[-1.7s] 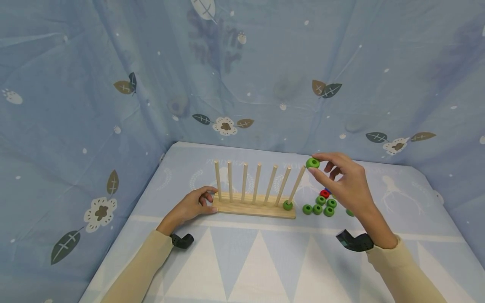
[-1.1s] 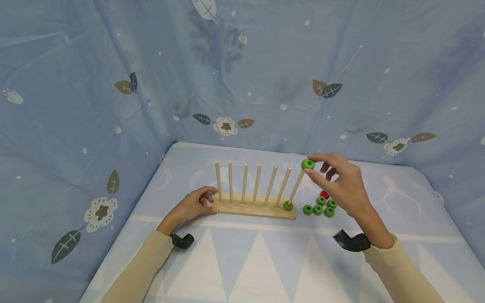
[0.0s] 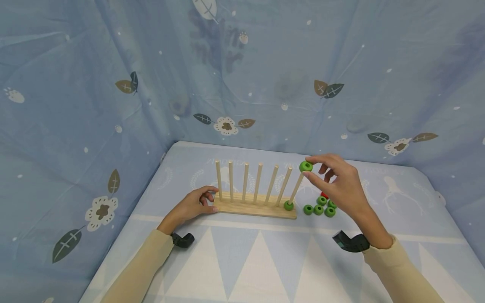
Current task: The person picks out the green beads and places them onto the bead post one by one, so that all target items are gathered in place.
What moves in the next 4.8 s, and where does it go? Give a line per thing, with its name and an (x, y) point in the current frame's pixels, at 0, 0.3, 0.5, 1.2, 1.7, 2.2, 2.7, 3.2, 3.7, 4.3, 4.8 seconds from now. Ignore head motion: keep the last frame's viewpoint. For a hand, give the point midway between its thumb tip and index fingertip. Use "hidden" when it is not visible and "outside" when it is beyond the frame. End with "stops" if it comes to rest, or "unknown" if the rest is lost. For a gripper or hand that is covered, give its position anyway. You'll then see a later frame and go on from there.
green wooden bead: (306, 167) (306, 167) (304, 171) (290, 202) stops
right hand: (304, 169) (304, 169) (306, 170) (319, 178) (329, 185) (333, 189) (336, 193) (339, 197) (343, 199) (348, 202) (350, 204)

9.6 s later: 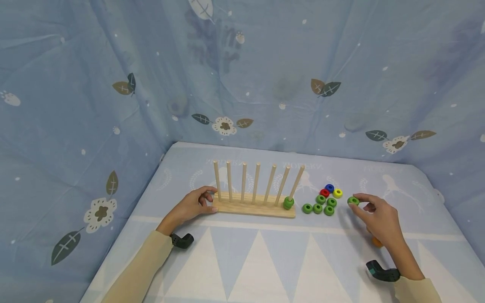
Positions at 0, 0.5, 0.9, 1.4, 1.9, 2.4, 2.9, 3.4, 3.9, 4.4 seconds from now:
green wooden bead: (353, 201) (351, 200) (348, 199) (347, 198) (347, 196) (345, 195) (343, 192) (342, 189) (339, 187) (337, 186)
right hand: (351, 202) (349, 201) (346, 200) (345, 198) (345, 196) (343, 195) (342, 192) (340, 190) (337, 188) (335, 186)

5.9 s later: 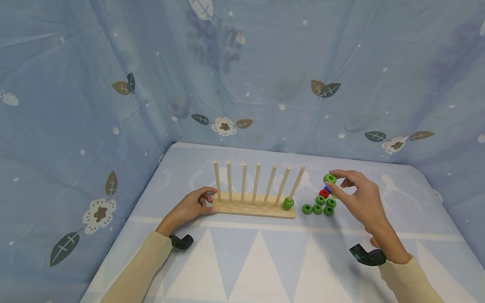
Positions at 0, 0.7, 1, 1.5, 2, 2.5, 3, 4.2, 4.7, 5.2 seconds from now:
green wooden bead: (330, 179) (325, 175) (321, 173) (320, 172) (318, 170) (317, 166) (314, 165) (306, 164) (305, 165) (290, 198)
right hand: (327, 180) (323, 176) (320, 174) (318, 172) (317, 170) (316, 167) (313, 166) (305, 166) (303, 167) (309, 170)

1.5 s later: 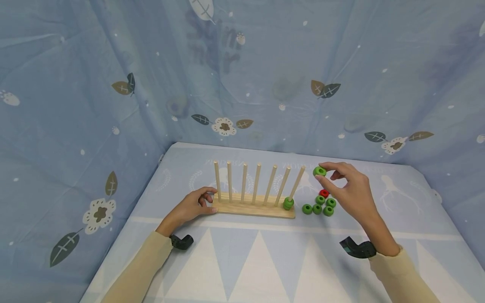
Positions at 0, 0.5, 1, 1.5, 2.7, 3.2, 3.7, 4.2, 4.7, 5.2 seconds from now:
green wooden bead: (320, 172) (318, 170) (317, 166) (314, 165) (306, 164) (305, 165) (290, 198) stops
right hand: (318, 172) (317, 170) (316, 167) (313, 166) (305, 166) (303, 167) (309, 170) (318, 178) (324, 186) (327, 196)

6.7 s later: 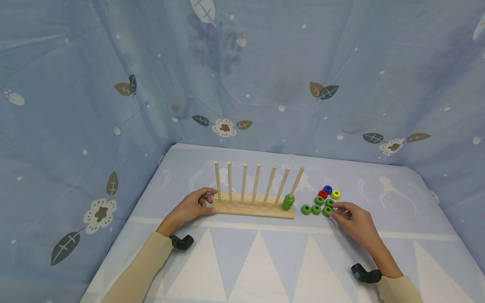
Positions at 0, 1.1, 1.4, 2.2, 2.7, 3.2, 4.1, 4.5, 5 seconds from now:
green wooden bead: (327, 211) (328, 211) (328, 211) (329, 210) (330, 207) (331, 205) (328, 201) (328, 199) (325, 194)
right hand: (330, 211) (326, 211) (325, 212) (327, 212) (328, 209) (328, 207) (327, 203) (326, 200) (323, 195)

